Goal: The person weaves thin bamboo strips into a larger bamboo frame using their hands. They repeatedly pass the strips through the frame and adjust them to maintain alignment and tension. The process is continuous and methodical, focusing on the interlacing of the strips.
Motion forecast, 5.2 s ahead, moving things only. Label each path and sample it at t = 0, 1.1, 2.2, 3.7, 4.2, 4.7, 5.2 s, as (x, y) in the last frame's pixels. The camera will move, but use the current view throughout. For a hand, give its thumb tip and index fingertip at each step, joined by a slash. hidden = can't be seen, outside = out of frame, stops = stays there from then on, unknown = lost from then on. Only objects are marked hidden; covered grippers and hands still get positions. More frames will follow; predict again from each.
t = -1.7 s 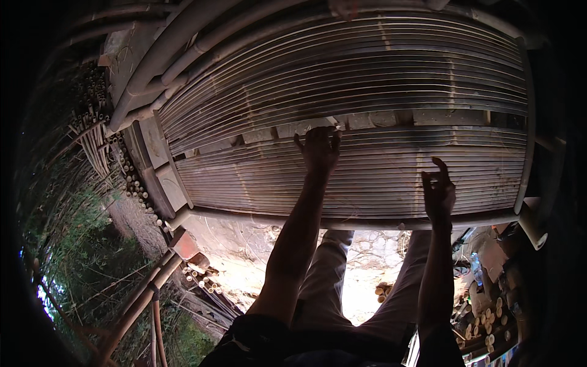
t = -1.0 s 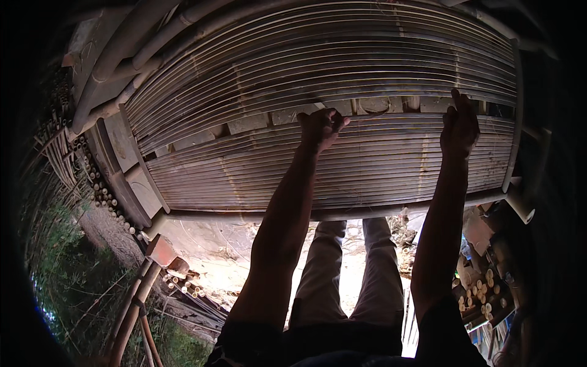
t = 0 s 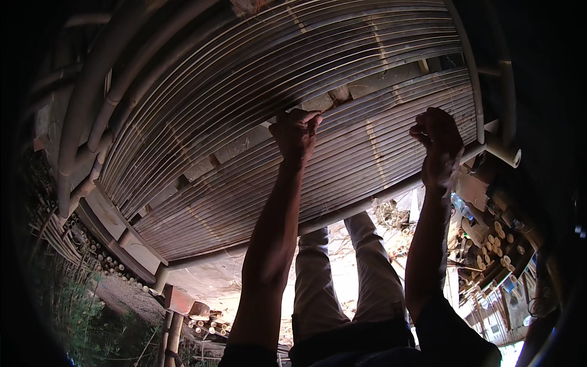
thin binding string: (367, 125) (283, 126) (313, 170) (224, 166) (236, 155) (230, 156) (213, 168)
left hand: (322, 115)/(314, 115) (284, 128)/(282, 126) (290, 129)/(287, 130) (215, 168)/(212, 166) (225, 165)/(224, 168) (230, 155)/(234, 151) (210, 169)/(210, 166)
right hand: (432, 118)/(429, 110) (289, 128)/(295, 121) (323, 207)/(328, 218) (242, 181)/(249, 169) (253, 138)/(256, 135) (221, 159)/(228, 162) (210, 159)/(221, 150)

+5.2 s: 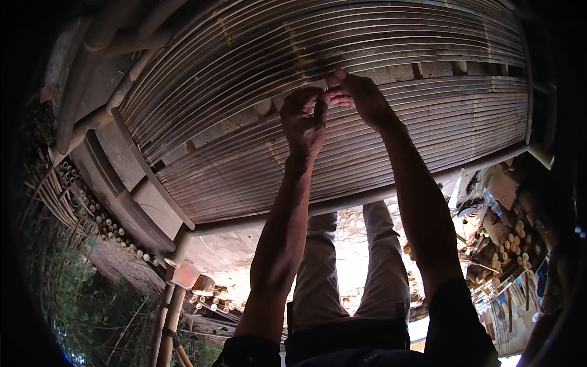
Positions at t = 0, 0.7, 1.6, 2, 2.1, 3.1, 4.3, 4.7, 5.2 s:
thin binding string: (326, 94) (350, 84) hidden hidden hidden hidden hidden hidden hidden
left hand: (323, 94)/(322, 92) (330, 101)/(323, 102) (258, 187)/(242, 201) (257, 207)/(258, 207) (263, 210)/(268, 212) (199, 149)/(202, 142) (200, 152)/(205, 151) (200, 152)/(204, 149) (232, 206)/(219, 191)
right hand: (335, 79)/(333, 79) (375, 79)/(371, 71) (456, 134)/(449, 128) (352, 153)/(349, 142) (298, 170)/(288, 160) (197, 154)/(204, 154) (169, 142)/(176, 131) (206, 173)/(217, 171) (304, 232)/(310, 214)

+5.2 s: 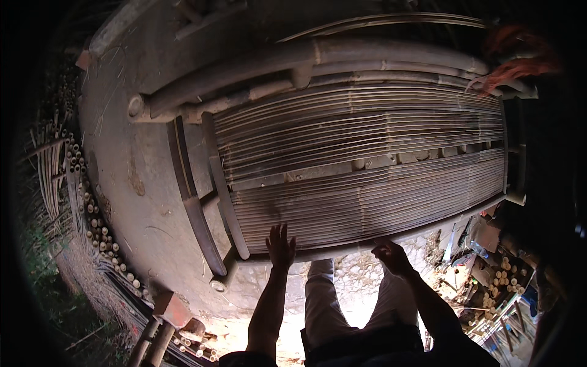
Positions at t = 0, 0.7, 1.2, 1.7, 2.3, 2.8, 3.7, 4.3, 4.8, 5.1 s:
left hand: (295, 239)/(285, 225) (362, 261)/(355, 252) (409, 279)/(402, 266) (489, 231)/(487, 208) unknown
right hand: (374, 251)/(375, 240) (526, 146)/(527, 133) unknown

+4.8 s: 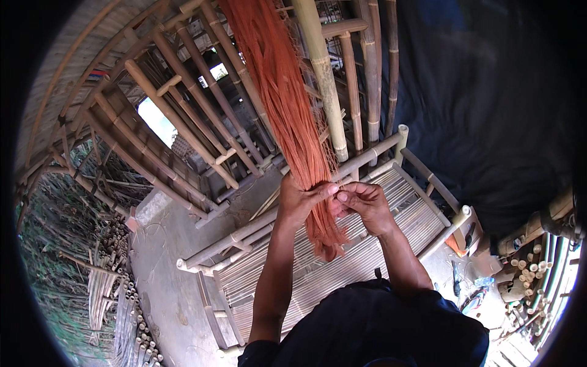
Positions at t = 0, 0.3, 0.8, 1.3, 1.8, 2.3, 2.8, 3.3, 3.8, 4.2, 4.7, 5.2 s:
bundle of orange strings: (286, 110) (287, 116) (277, 119) (308, 125) (305, 117) (307, 128) (299, 122) (309, 145) (277, 149) (316, 116) stops
single thin orange string: (338, 188) (335, 191) (373, 167) (353, 221) (347, 212) (342, 203) (344, 207) (347, 211) (376, 248) (393, 270) (387, 226) (411, 224)
left hand: (333, 185)/(322, 173) (328, 182)/(323, 171) (303, 168)/(303, 171) (340, 160)/(340, 163) (338, 158)/(339, 160) (336, 157)/(335, 160) (330, 160)/(330, 161) (330, 166)/(324, 159) (296, 163)/(290, 158) (374, 218)/(360, 192) (395, 237)/(394, 220) (351, 248)/(352, 251)
right hand: (343, 195)/(338, 193) (347, 197)/(341, 194) (380, 179)/(373, 181) (357, 225)/(352, 230) (370, 200)/(377, 181) (343, 202)/(345, 219) (363, 190)/(364, 184) (352, 209)/(351, 215) (406, 312)/(412, 310) (397, 266)/(402, 265) (392, 229)/(385, 213) (465, 194)/(463, 199)

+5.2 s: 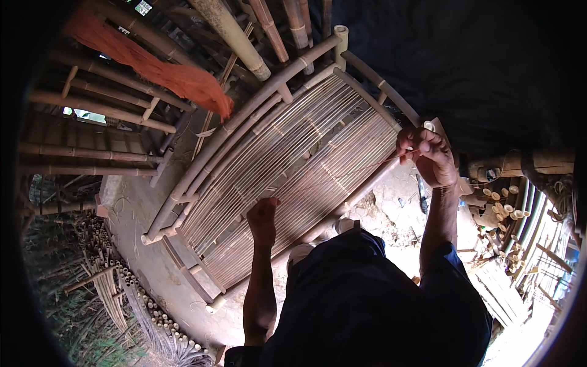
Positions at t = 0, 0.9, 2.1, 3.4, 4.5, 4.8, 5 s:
single thin orange string: (339, 174) (338, 213) (338, 229) (339, 201) (373, 134) (384, 130) (379, 138)
left hand: (274, 201)/(277, 202) (280, 254)/(277, 254) (331, 221)/(340, 216) (335, 205)/(337, 197) (365, 132)/(359, 132) (353, 132)/(353, 124) (349, 135)/(351, 128)
right hand: (423, 142)/(419, 148) (434, 188)/(419, 195) (352, 236)/(347, 232) (343, 208)/(340, 205) (384, 137)/(385, 135) (413, 134)/(413, 136) (408, 146)/(408, 146)

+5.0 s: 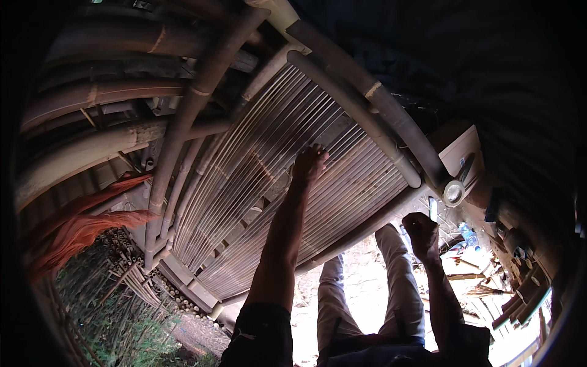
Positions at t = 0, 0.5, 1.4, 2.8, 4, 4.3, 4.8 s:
single thin orange string: (365, 186) (352, 200) (316, 204) (306, 210) (310, 198) (308, 203) (308, 194)
left hand: (323, 166)/(325, 156) (322, 172)/(325, 167) (308, 197)/(316, 191) (313, 210)/(309, 203) (306, 200)/(303, 197) (304, 200)/(302, 197) (304, 197)/(299, 186)
right hand: (406, 221)/(406, 221) (381, 227)/(380, 227) (322, 205)/(321, 200) (305, 213)/(305, 207) (314, 195)/(313, 197) (313, 198)/(313, 200) (315, 191)/(314, 192)

